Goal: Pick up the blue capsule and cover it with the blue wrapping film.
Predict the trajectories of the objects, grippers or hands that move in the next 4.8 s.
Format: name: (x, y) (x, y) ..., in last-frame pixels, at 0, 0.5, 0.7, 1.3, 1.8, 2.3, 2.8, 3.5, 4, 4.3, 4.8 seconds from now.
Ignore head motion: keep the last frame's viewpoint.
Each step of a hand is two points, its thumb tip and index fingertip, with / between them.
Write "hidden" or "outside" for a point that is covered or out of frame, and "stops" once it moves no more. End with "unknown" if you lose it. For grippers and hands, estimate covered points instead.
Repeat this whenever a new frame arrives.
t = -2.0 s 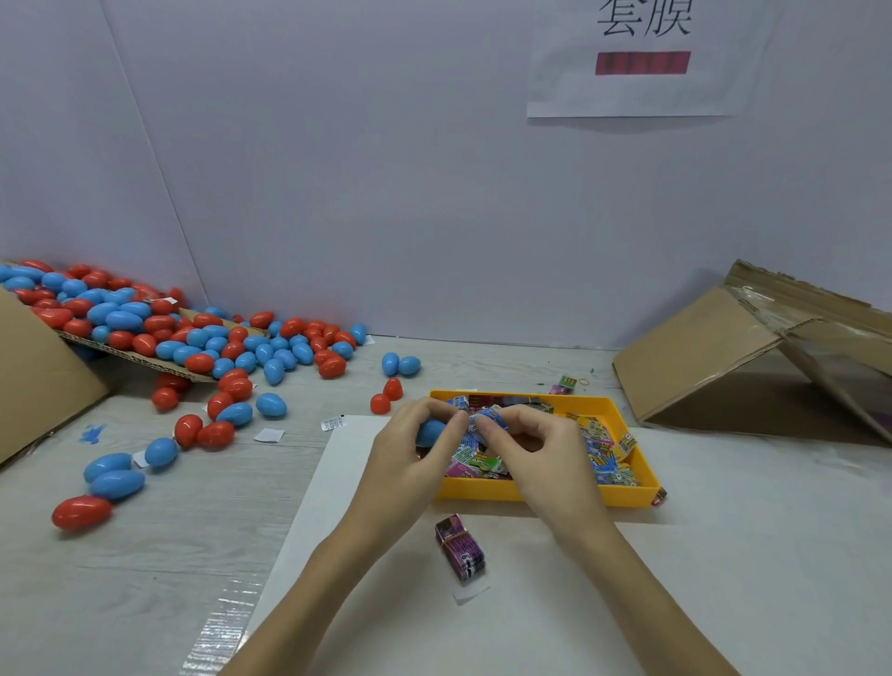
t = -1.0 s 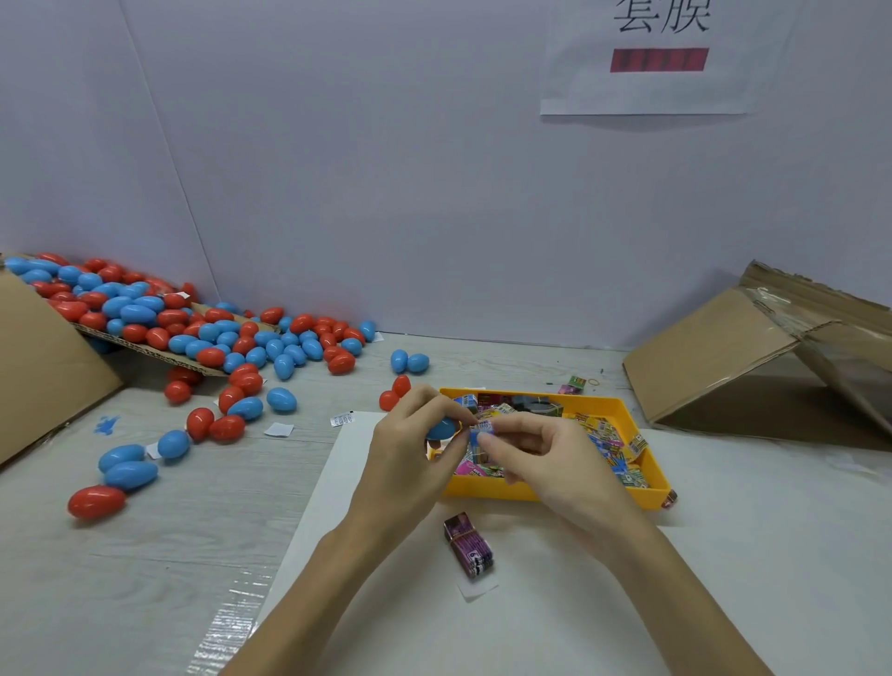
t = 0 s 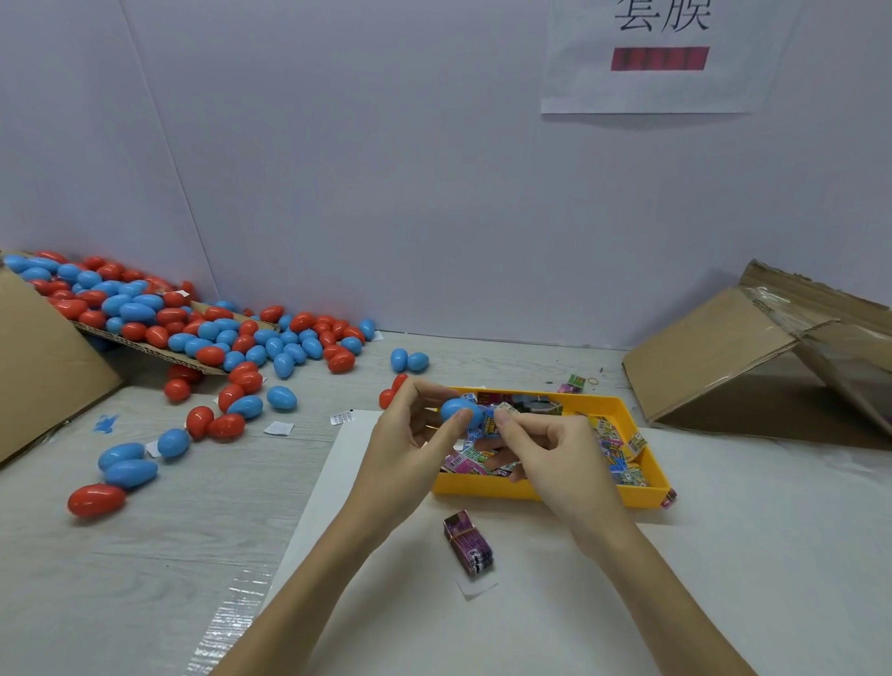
blue capsule: (463, 413) (470, 407) (467, 407) (469, 407) (474, 403) (481, 410) (482, 415) (487, 425) (485, 416) (744, 280) hidden
blue wrapping film: (488, 415) (487, 404) (485, 401) (478, 407) (482, 418) (488, 424) (486, 424) (486, 417) (489, 421) (738, 281) hidden
left hand: (469, 411)/(458, 396) (465, 407)/(469, 384) (464, 403)/(466, 386) (461, 400)/(461, 378) (477, 409)/(484, 372) (482, 418)/(493, 378) (480, 414)/(493, 383) (476, 408)/(493, 389) (469, 406)/(485, 375) (419, 374)/(460, 383) (386, 407)/(391, 399)
right hand: (498, 411)/(482, 410) (492, 415)/(491, 399) (492, 415)/(490, 394) (484, 417)/(483, 396) (490, 402)/(458, 403) (487, 405)/(455, 407) (485, 405)/(447, 416) (481, 406)/(451, 413) (496, 408)/(480, 410) (748, 285)/(714, 268) (598, 375)/(555, 391)

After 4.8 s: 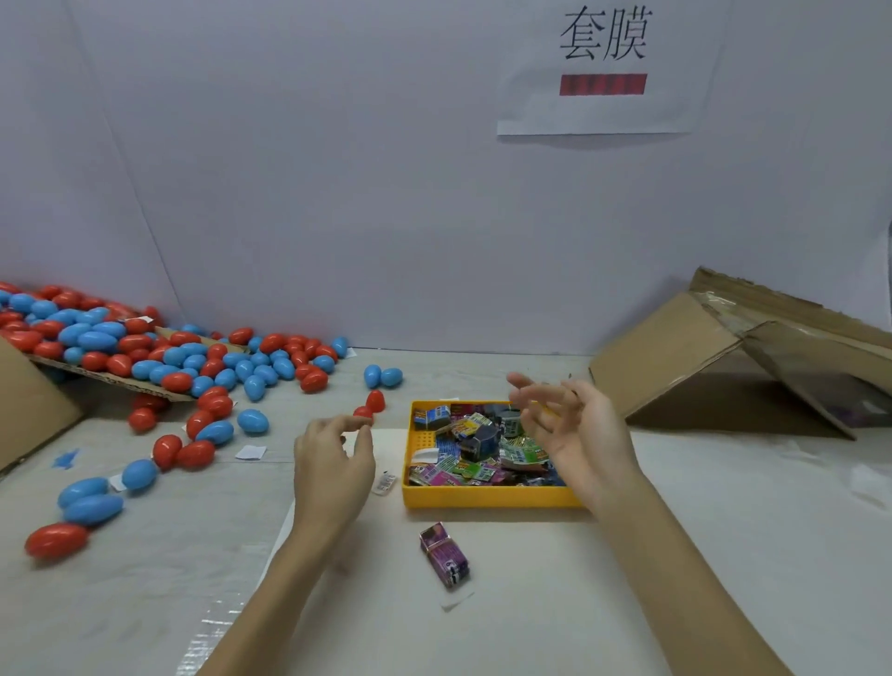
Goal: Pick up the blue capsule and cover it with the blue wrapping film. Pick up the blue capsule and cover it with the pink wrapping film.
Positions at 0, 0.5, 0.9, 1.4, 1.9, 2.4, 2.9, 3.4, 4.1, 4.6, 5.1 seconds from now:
blue capsule: (392, 378) (392, 378) (412, 391) (440, 408) (458, 425) (457, 428) (440, 429) (411, 407) (388, 413) (393, 415) (417, 423)
pink wrapping film: (436, 477) (436, 477) (436, 477) (436, 477) (436, 477) (436, 477) (436, 477) (436, 477) (432, 475) (453, 450) (469, 438)
left hand: (360, 424)/(364, 416) (403, 375)/(400, 354) (380, 387)/(387, 382) (451, 420)/(439, 381) (467, 438)/(458, 409) (474, 438)/(457, 403) (427, 404)/(440, 414) (401, 393)/(419, 392) (372, 385)/(395, 401) (376, 388)/(399, 402) (413, 404)/(420, 405)
right hand: (562, 382)/(521, 399) (536, 405)/(493, 451) (530, 387)/(482, 434) (477, 416)/(466, 410) (476, 403)/(450, 418) (470, 405)/(441, 427) (442, 434)/(439, 413) (472, 410)/(456, 428) (434, 450)/(434, 464) (462, 433)/(454, 429) (476, 412)/(473, 431)

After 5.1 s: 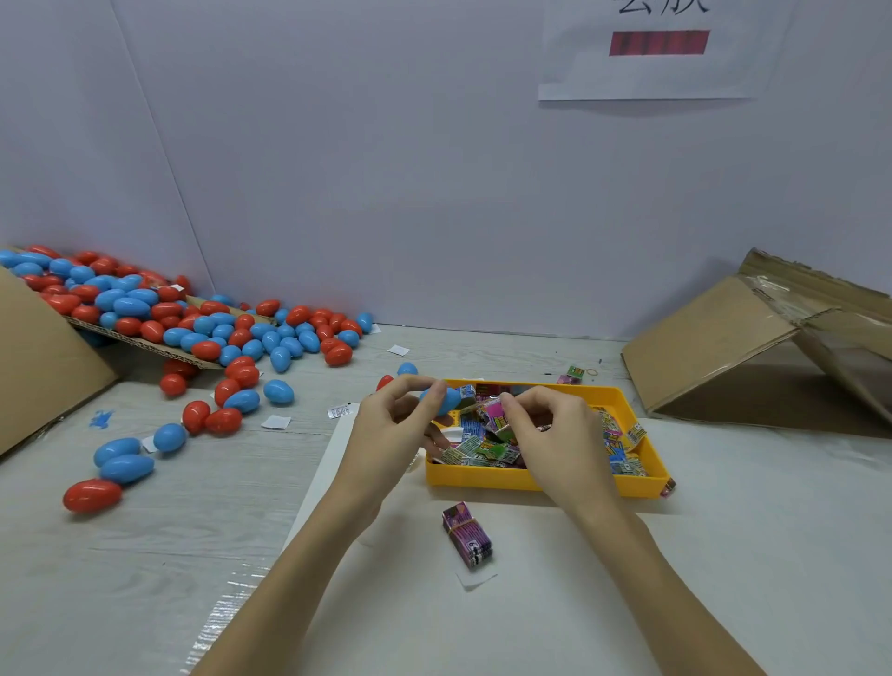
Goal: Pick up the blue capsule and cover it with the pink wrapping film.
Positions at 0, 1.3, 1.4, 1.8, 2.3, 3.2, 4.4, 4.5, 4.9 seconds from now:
blue capsule: (443, 400) (462, 407) (462, 403) (461, 397) (462, 396) (464, 387) (473, 402) stops
pink wrapping film: (496, 418) (483, 406) (483, 398) (484, 391) (481, 384) (476, 402) (477, 419) (475, 418) (472, 403)
left hand: (440, 381)/(447, 382) (477, 407)/(463, 388) (474, 403)/(460, 390) (472, 401)/(463, 382) (469, 398)/(463, 375) (465, 393)/(467, 355) (470, 390)/(489, 377) (468, 392)/(487, 379) (454, 385)/(477, 374)
right hand: (504, 393)/(500, 412) (491, 388)/(483, 405) (486, 390)/(478, 398) (488, 392)/(484, 381) (490, 389)/(487, 372) (477, 390)/(448, 390) (474, 402)/(448, 407) (474, 402)/(448, 403) (475, 391)/(445, 397)

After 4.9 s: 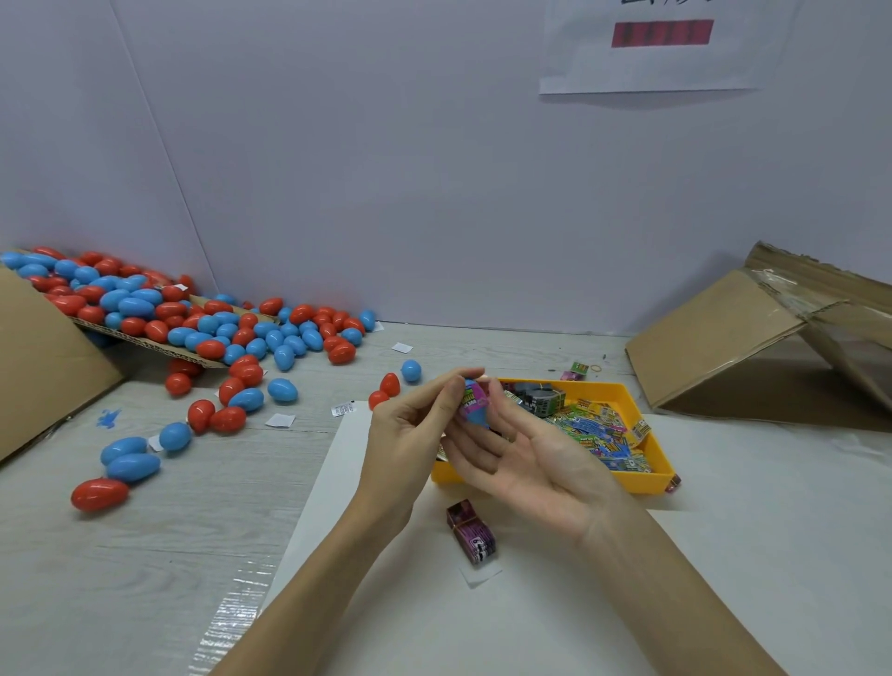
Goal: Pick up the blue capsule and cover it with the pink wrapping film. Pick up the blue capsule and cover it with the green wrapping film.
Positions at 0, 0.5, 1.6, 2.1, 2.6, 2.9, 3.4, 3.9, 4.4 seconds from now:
blue capsule: (475, 406) (477, 416) (846, 289) hidden hidden hidden hidden hidden hidden
pink wrapping film: (475, 400) (474, 410) (846, 289) hidden hidden hidden hidden hidden hidden
blue capsule: (411, 371) (411, 371) (411, 371) (432, 372) (451, 373) (474, 399) (494, 402) (488, 399) (482, 403)
left hand: (457, 382)/(479, 371) (458, 389)/(482, 383) (404, 368)/(426, 372) (426, 363)/(423, 362) (463, 378)/(475, 362) (480, 416)/(469, 377) (486, 427)/(487, 391) (487, 404)/(491, 371) (496, 418)/(480, 378)
right hand: (477, 388)/(448, 394) (474, 401)/(460, 396) (744, 267)/(701, 256) (557, 371)/(526, 392) (532, 390)/(517, 395) (494, 415)/(479, 377) (475, 409)/(494, 399) (507, 381)/(496, 401) (500, 391)/(493, 387)

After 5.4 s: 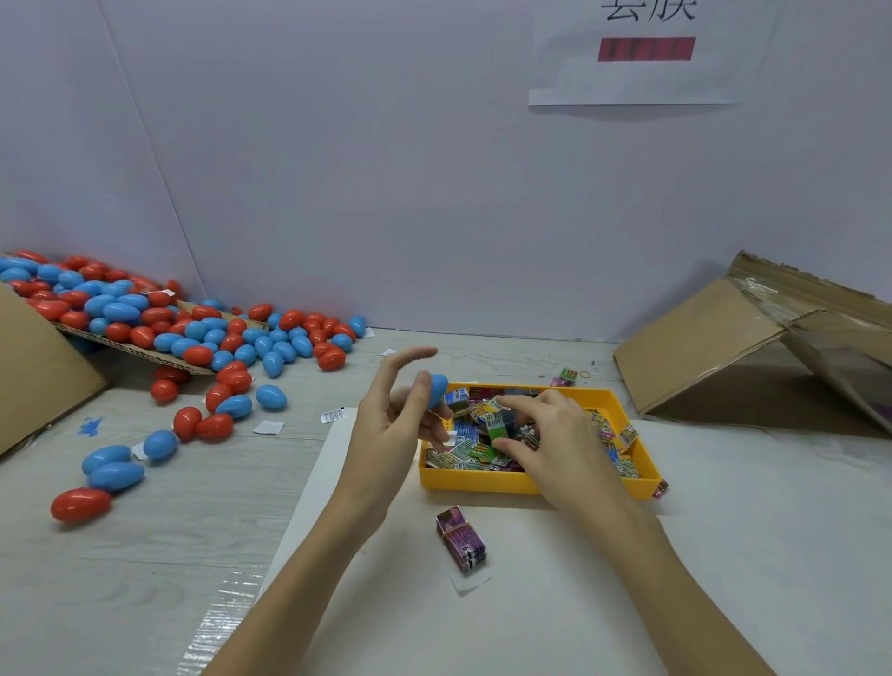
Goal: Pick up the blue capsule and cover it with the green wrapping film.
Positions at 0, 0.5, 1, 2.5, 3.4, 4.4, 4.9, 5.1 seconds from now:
blue capsule: (435, 389) (445, 402) (439, 417) (463, 400) (460, 392) (471, 400) (472, 402) (475, 407)
green wrapping film: (496, 428) (504, 432) (491, 415) (482, 397) (480, 390) (481, 415) stops
left hand: (426, 373)/(439, 355) (463, 403)/(463, 382) (478, 413)/(475, 413) (455, 396)/(462, 378) (450, 389)/(457, 364) (472, 407)/(479, 376) (472, 402)/(483, 380) (466, 397)/(484, 383)
right hand: (493, 435)/(496, 391) (508, 433)/(507, 426) (484, 425)/(483, 424) (484, 406)/(486, 391) (476, 408)/(477, 381) (478, 401)/(444, 411) (477, 398)/(443, 409) (476, 399)/(450, 411)

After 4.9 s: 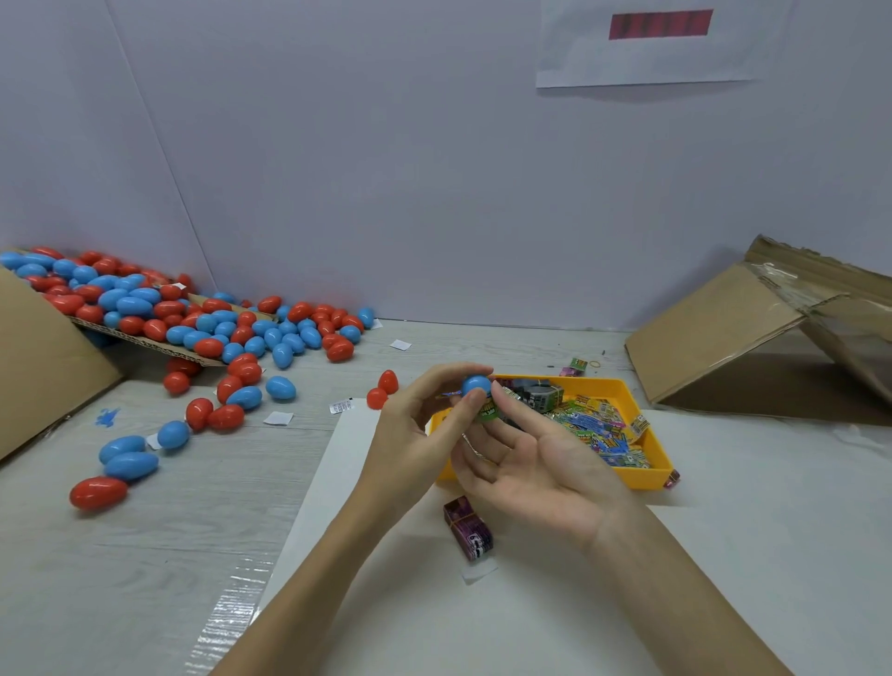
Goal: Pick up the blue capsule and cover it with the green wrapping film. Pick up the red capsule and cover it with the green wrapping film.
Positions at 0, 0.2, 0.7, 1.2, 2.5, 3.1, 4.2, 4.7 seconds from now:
blue capsule: (478, 392) (481, 397) (479, 398) (474, 399) (889, 287) hidden hidden hidden
green wrapping film: (484, 408) (484, 408) (477, 395) (474, 398) (889, 289) hidden hidden hidden
red capsule: (339, 350) (339, 350) (339, 350) (339, 350) (339, 350) (339, 350) (486, 383) (491, 388)
left hand: (479, 391)/(489, 370) (472, 387)/(490, 373) (460, 380)/(479, 367) (461, 383)/(474, 373) (399, 356)/(435, 392) (374, 372)/(365, 353) (496, 397)/(493, 366) (498, 398)/(497, 377)
right hand: (483, 388)/(449, 399) (482, 389)/(456, 401) (483, 380)/(460, 386) (487, 391)/(457, 393) (724, 293)/(691, 275) (540, 366)/(500, 397) (505, 406)/(488, 356) (489, 406)/(486, 359)

